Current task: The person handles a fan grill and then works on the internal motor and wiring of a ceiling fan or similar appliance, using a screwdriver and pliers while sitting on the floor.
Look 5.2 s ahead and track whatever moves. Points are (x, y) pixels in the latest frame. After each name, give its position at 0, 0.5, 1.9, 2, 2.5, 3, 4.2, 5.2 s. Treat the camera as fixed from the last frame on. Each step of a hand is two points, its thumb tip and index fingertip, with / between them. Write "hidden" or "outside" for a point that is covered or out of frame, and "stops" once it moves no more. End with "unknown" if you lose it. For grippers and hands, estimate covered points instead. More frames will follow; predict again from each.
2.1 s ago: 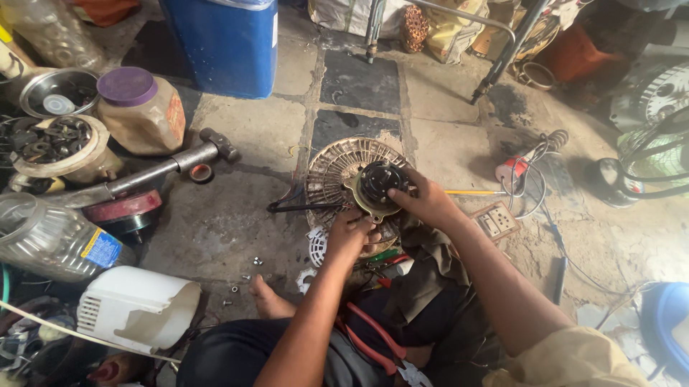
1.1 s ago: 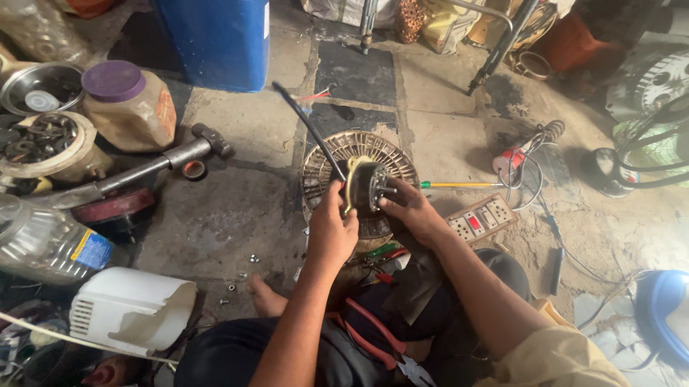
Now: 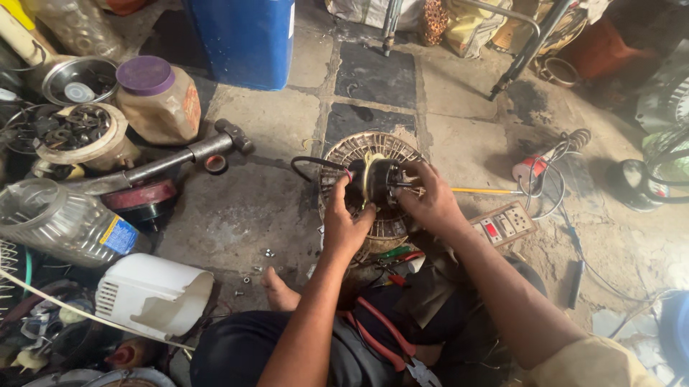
black fan motor with brass flange: (376, 182) (385, 169) stops
black motor cable with colored wires: (301, 160) (311, 167) (333, 135) (330, 148) (413, 237) (413, 229) (438, 270) (431, 277)
left hand: (372, 206)/(349, 173) (359, 196)/(337, 174) (329, 186)/(334, 181) (334, 193)/(340, 188) (373, 246)/(382, 227) (416, 249)/(415, 248) (440, 279)/(438, 276) (444, 287)/(445, 283)
right hand: (401, 189)/(404, 170) (379, 193)/(400, 147) (328, 100)/(329, 113) (323, 106)/(328, 118) (478, 206)/(470, 206) (448, 244)/(445, 232) (469, 270)/(468, 274) (461, 288)/(459, 286)

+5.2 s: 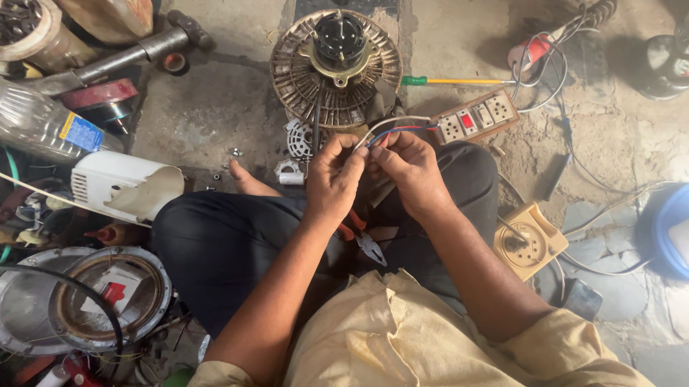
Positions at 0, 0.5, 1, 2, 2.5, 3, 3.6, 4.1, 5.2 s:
black motor cable with colored wires: (362, 147) (365, 145) (360, 150) (353, 145) (353, 148) (348, 145) (346, 157) (350, 156) (344, 148)
left hand: (363, 150)/(365, 147) (360, 149)/(363, 146) (356, 148)/(349, 134) (346, 146)/(349, 140) (346, 150)/(349, 147) (352, 155)/(342, 151) (349, 162)/(343, 157) (350, 158)/(345, 154) (346, 132)/(338, 135)
right hand: (378, 149)/(379, 149) (380, 147)/(378, 151) (372, 155)/(373, 148) (366, 151)/(361, 147) (370, 151)/(369, 148) (366, 142)/(350, 136) (356, 156)/(353, 134) (356, 164)/(351, 145) (373, 153)/(370, 152)

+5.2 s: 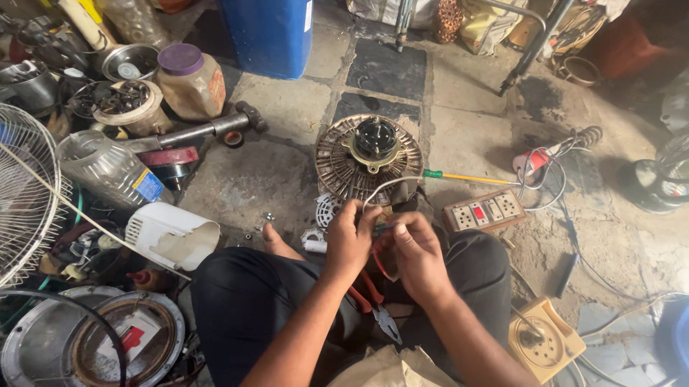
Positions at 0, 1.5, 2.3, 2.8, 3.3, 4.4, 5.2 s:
black motor cable with colored wires: (375, 220) (339, 216) (331, 210) (324, 206) (304, 207) (353, 249) (341, 232)
left hand: (378, 207)/(370, 209) (318, 180)/(325, 172) (53, 190)/(68, 182) (304, 208)/(310, 200) (287, 216)/(281, 216) (336, 297)/(348, 298) (314, 289)/(331, 281)
right hand: (399, 226)/(396, 225) (334, 230)/(334, 215) (335, 220)/(330, 203) (333, 219)/(330, 208) (306, 208)/(313, 199) (357, 188)/(366, 177) (364, 190)/(359, 190)

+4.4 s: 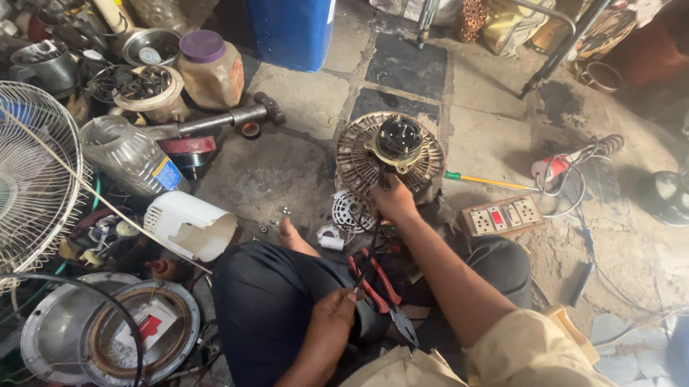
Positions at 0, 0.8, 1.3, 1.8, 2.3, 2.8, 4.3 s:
black motor cable with colored wires: (370, 247) (361, 230) (348, 272) (342, 245) (338, 235) (335, 222) (331, 201)
left hand: (352, 296)/(364, 297) (334, 287)/(351, 280) (329, 257)/(338, 253) (327, 248)/(319, 248) (325, 255)/(327, 244) (324, 229)/(327, 212) (326, 215)/(322, 205)
right hand: (377, 186)/(386, 175) (384, 188)/(378, 188) (352, 281)/(344, 292) (345, 248)/(349, 245) (345, 235)/(341, 227) (340, 226)/(335, 214) (333, 203)/(326, 208)

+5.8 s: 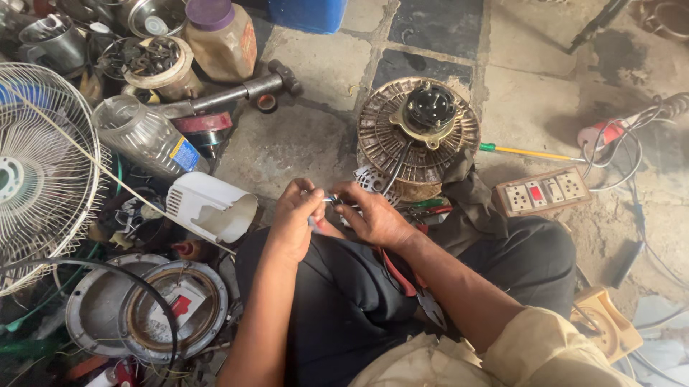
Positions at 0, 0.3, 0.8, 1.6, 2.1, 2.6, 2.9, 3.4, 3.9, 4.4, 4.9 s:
black motor cable with colored wires: (336, 200) (337, 206) (327, 209) (340, 179) (333, 154) (333, 164) (345, 162) (336, 154) (335, 147) (332, 171) (326, 174)
left hand: (321, 192)/(314, 187) (319, 188)/(316, 183) (299, 186)/(288, 191) (318, 186)/(334, 173) (318, 126)/(331, 138) (309, 129)/(322, 141) (324, 124)/(338, 134) (319, 109)/(330, 122) (311, 99)/(324, 109) (280, 114)/(279, 101) (242, 145)/(241, 140)
right hand: (339, 211)/(337, 193) (335, 216)/(331, 197) (328, 217)/(334, 206) (349, 180)/(336, 185) (339, 151)/(331, 170) (331, 166)/(334, 180) (345, 151)/(332, 168) (337, 139)/(332, 164) (341, 133)/(334, 151) (430, 270)/(428, 260) (457, 243)/(482, 203)

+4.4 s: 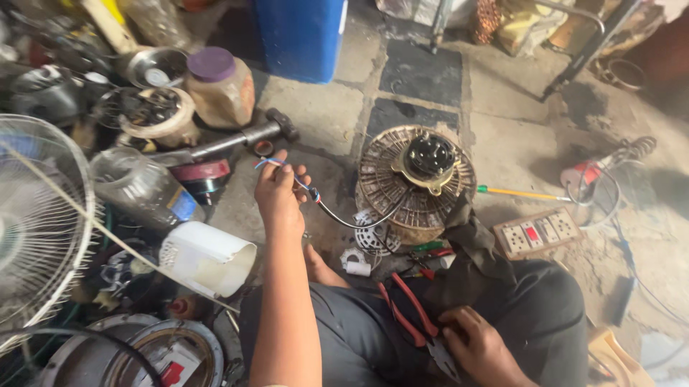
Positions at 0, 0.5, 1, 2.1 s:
black motor cable with colored wires: (339, 221) (328, 221) (344, 244) (344, 244)
dark olive rag: (470, 258) (470, 258) (422, 311) (433, 193)
left hand: (288, 167)/(287, 153) (245, 195)/(244, 190) (435, 287)/(413, 245) (415, 196)/(404, 156)
right hand: (445, 325)/(442, 313) (471, 295)/(492, 252) (452, 284)/(439, 274) (442, 176)/(454, 163)

